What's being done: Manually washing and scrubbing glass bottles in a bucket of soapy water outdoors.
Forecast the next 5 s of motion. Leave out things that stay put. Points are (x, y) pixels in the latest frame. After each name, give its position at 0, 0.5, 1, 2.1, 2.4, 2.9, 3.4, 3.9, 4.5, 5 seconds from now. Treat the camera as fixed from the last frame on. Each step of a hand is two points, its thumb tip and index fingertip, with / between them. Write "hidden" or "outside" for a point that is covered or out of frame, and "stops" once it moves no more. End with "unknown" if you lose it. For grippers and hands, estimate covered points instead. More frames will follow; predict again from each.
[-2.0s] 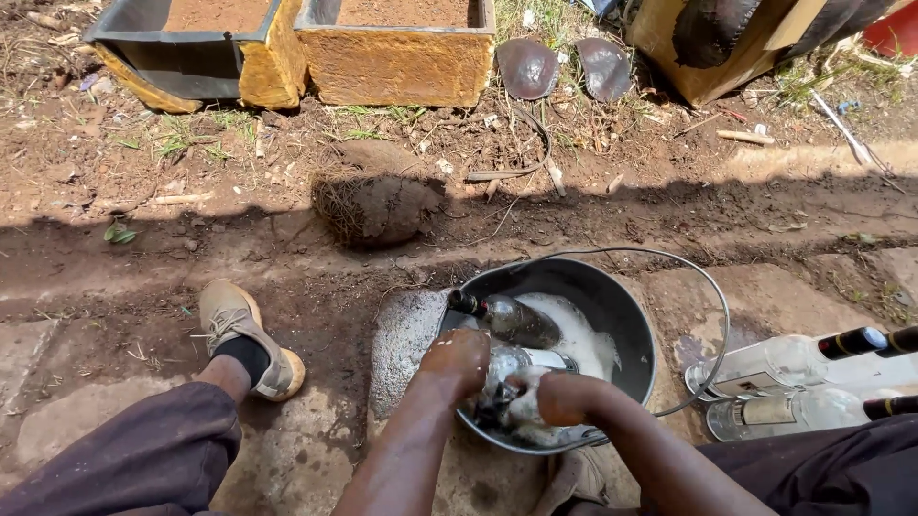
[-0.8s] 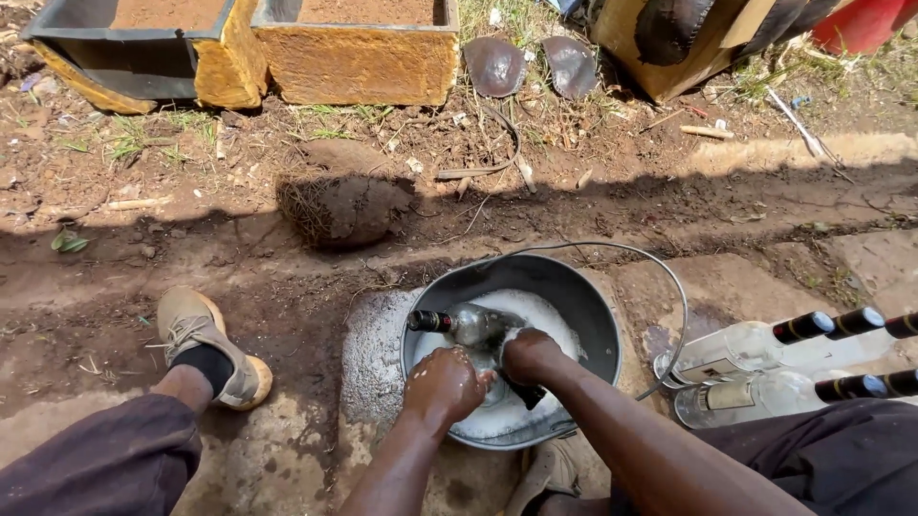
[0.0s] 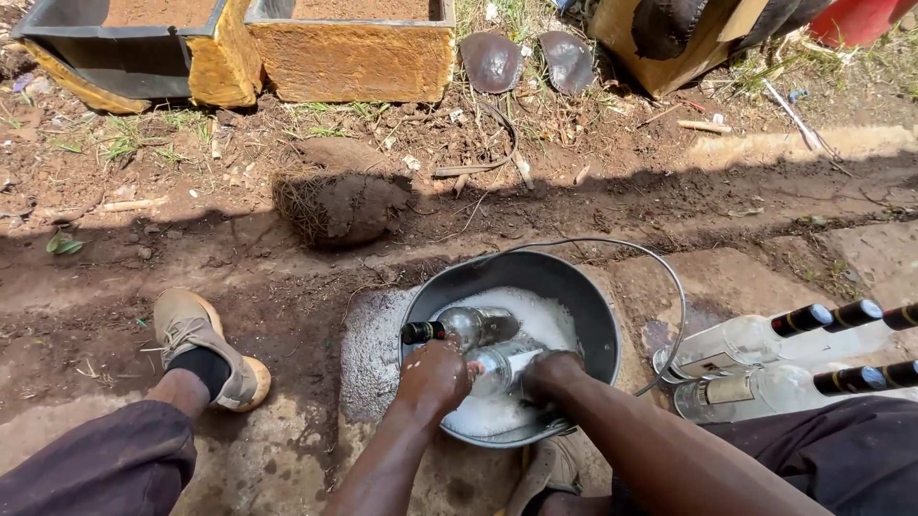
clear glass bottle with black cap: (502, 368) (504, 358) (476, 342) (479, 377) (477, 371) (492, 367) (485, 374) (482, 368) (494, 356) (491, 358)
dark scrubbing cloth: hidden hidden (479, 356) (490, 349) (491, 373) (548, 348) (535, 343) (536, 341) (499, 374) hidden
left hand: (466, 377)/(453, 390) (460, 357)/(458, 343) (453, 345)/(455, 362) (482, 386)/(460, 382) (489, 385)/(464, 402) (479, 381)/(457, 398) (451, 393)/(459, 394) (467, 390)/(461, 399) (460, 347)/(444, 350) (463, 318)/(448, 346)
right hand: (538, 393)/(541, 395) (490, 408)/(503, 412) (492, 331)/(510, 295) (503, 369)/(502, 351) (524, 378)/(524, 377) (530, 374)/(530, 379) (529, 383)/(523, 367) (512, 382)/(510, 377) (455, 405)/(449, 397) (517, 408)/(531, 384)

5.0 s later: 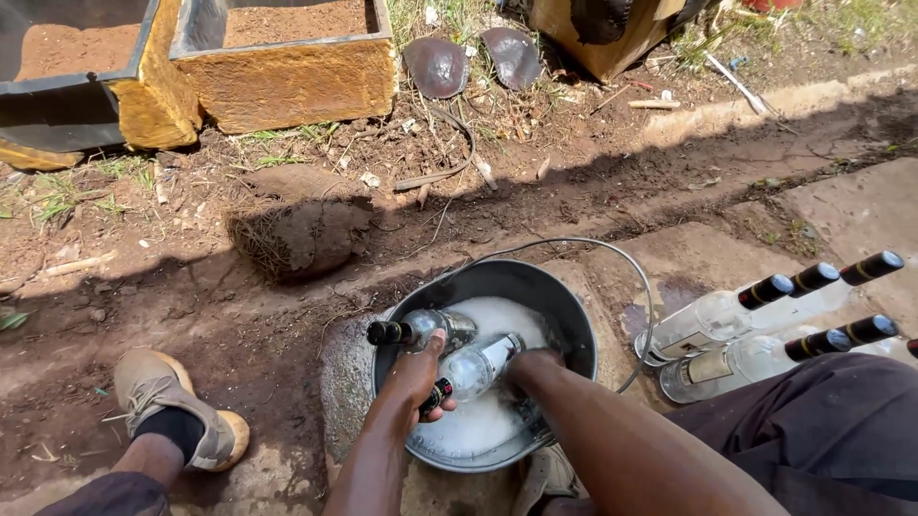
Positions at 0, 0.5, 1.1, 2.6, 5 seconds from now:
dark scrubbing cloth: hidden hidden (423, 375) (477, 337) (482, 326)
left hand: (441, 333)/(432, 362) (424, 333)/(450, 360) (404, 345)/(454, 348) (443, 370)/(438, 362) unknown
right hand: (512, 413)/(522, 385) (485, 425)/(494, 431) (432, 388)/(424, 352) (487, 358)/(485, 331) (467, 329)/(467, 331)

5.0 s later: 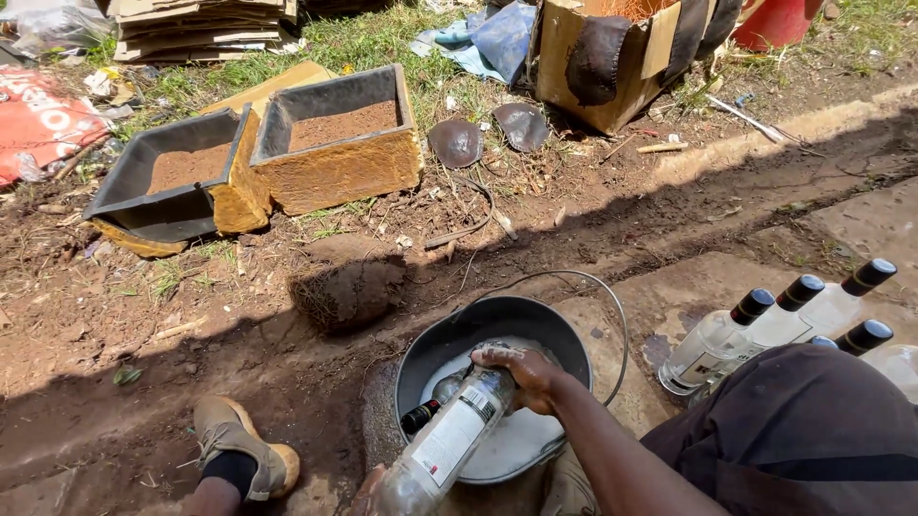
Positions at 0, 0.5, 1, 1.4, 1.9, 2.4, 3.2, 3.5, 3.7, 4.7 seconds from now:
clear glass bottle with black cap: hidden hidden (415, 394) (430, 409) (436, 394) (460, 444) (481, 415) (492, 406) (477, 409) (498, 385)
dark scrubbing cloth: (492, 355) (471, 348) (444, 377) (469, 331) (472, 353) (499, 345) (472, 381) (461, 395) (509, 411) (466, 394)
right hand: (476, 358)/(481, 361) (440, 366)/(485, 379) (422, 427)/(440, 411) (441, 335)/(442, 345) (469, 354)/(456, 360) (489, 359)/(521, 353) (523, 393)/(524, 393) (461, 412)/(479, 418) (504, 408)/(509, 397) (467, 423)/(476, 431)

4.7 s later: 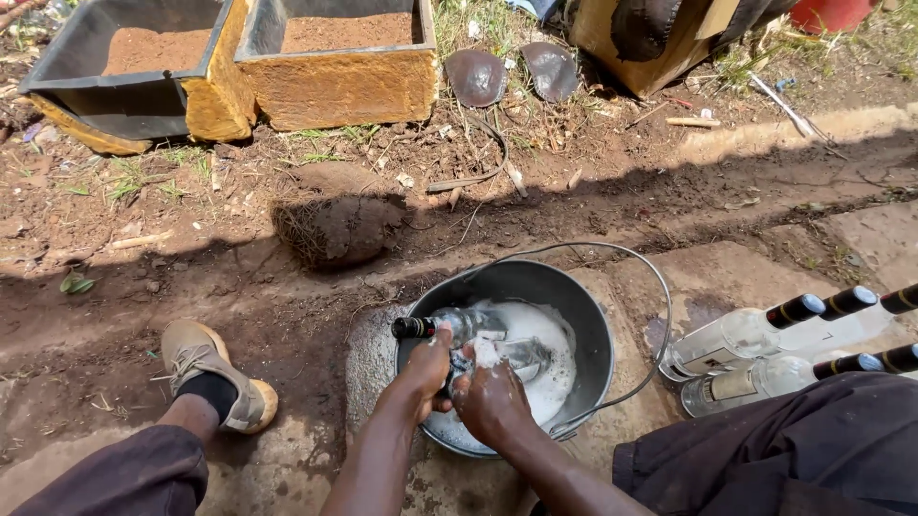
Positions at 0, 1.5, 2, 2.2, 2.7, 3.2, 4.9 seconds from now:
clear glass bottle with black cap: (505, 361) (490, 384) (486, 390) (479, 386) (477, 388) (484, 387) (427, 399)
dark scrubbing cloth: (465, 364) (506, 357) (486, 373) (477, 380) hidden hidden (484, 323)
left hand: (439, 332)/(435, 353) (476, 386)/(463, 392) (461, 405)/(440, 412) (449, 400)/(439, 421) (448, 402)/(446, 394) (432, 397)/(446, 408) (390, 455)/(384, 393)
right hand: (463, 395)/(471, 404) (521, 362)/(526, 366) (515, 366)/(521, 374) (491, 403)/(491, 407) (520, 387)/(524, 394) (515, 382)/(515, 376) (466, 348)/(465, 333)

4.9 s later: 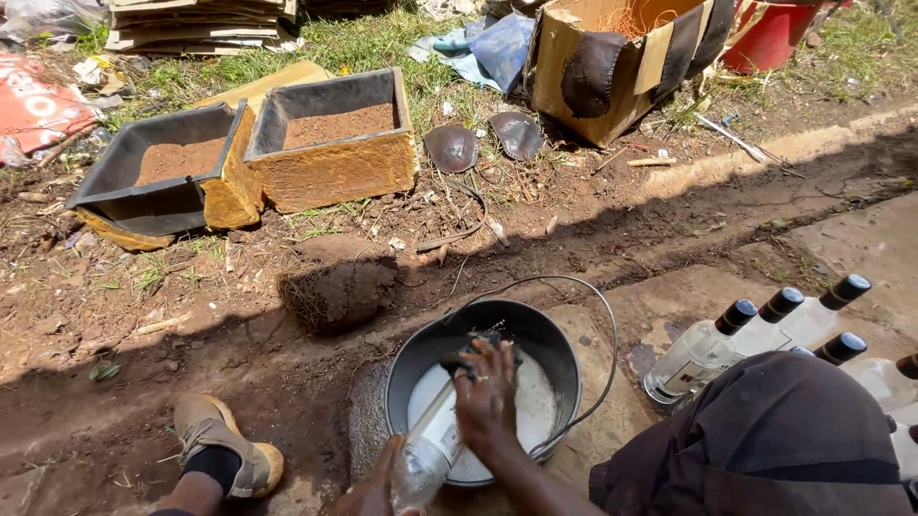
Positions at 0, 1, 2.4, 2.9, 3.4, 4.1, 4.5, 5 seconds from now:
clear glass bottle with black cap: (435, 437) (444, 434) (417, 403) (432, 401) (438, 405) (443, 376) (466, 363) (487, 365)
clear glass bottle with black cap: hidden hidden (460, 395) (507, 409) (471, 384) stops
dark scrubbing cloth: (473, 355) (517, 364) hidden (492, 400) (486, 386) (477, 367) (418, 363) (431, 368)
left hand: (403, 495)/(393, 434) (370, 499)/(381, 459) (396, 471)/(382, 440) (405, 468)/(393, 416) (416, 419)/(421, 407) (381, 360)/(429, 360) (381, 360)/(431, 347) (388, 359)/(419, 360)
right hand: (459, 378)/(458, 366) (498, 364)/(505, 371) (473, 376)/(471, 362) (490, 413)/(499, 400) (468, 392)/(464, 395) (470, 357)/(471, 357) (419, 349)/(429, 350) (441, 384)/(443, 353)

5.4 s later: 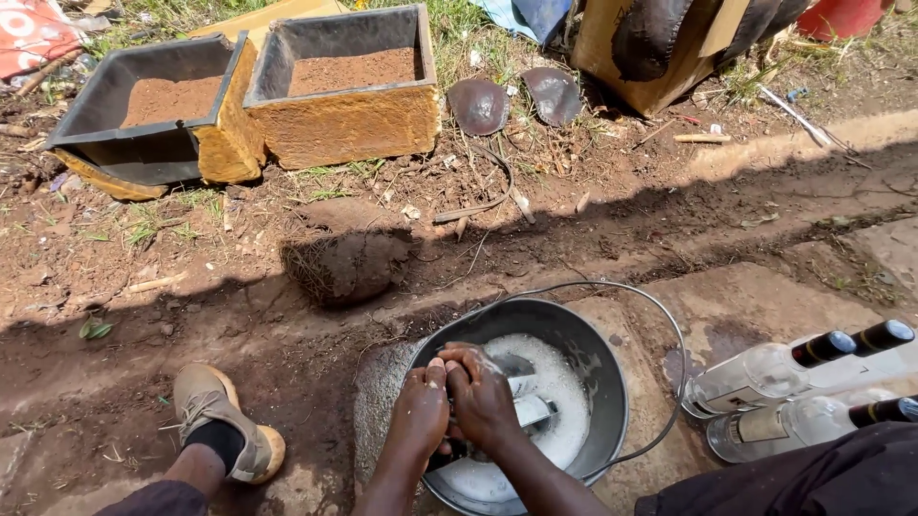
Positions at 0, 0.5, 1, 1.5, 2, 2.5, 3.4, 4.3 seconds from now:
clear glass bottle with black cap: (502, 378) (468, 381) (495, 372) (469, 373) (467, 369) (470, 366) (382, 407) (371, 395)
dark scrubbing cloth: (450, 373) (481, 373) (466, 371) (507, 349) hidden hidden (405, 397) (480, 341)
left hand: (433, 360)/(440, 374) (438, 391)/(455, 366) (456, 405)/(442, 378) (438, 390)/(423, 376) (426, 385)/(406, 389) (432, 371)/(420, 372) (269, 391)/(282, 428) (247, 456)/(254, 419)
right hand: (461, 361)/(454, 351) (484, 354)/(471, 349) (468, 372)/(477, 399) (503, 352)/(497, 356) (519, 378)/(518, 383) (532, 377)/(532, 371) (406, 376)/(414, 351) (486, 335)/(501, 335)

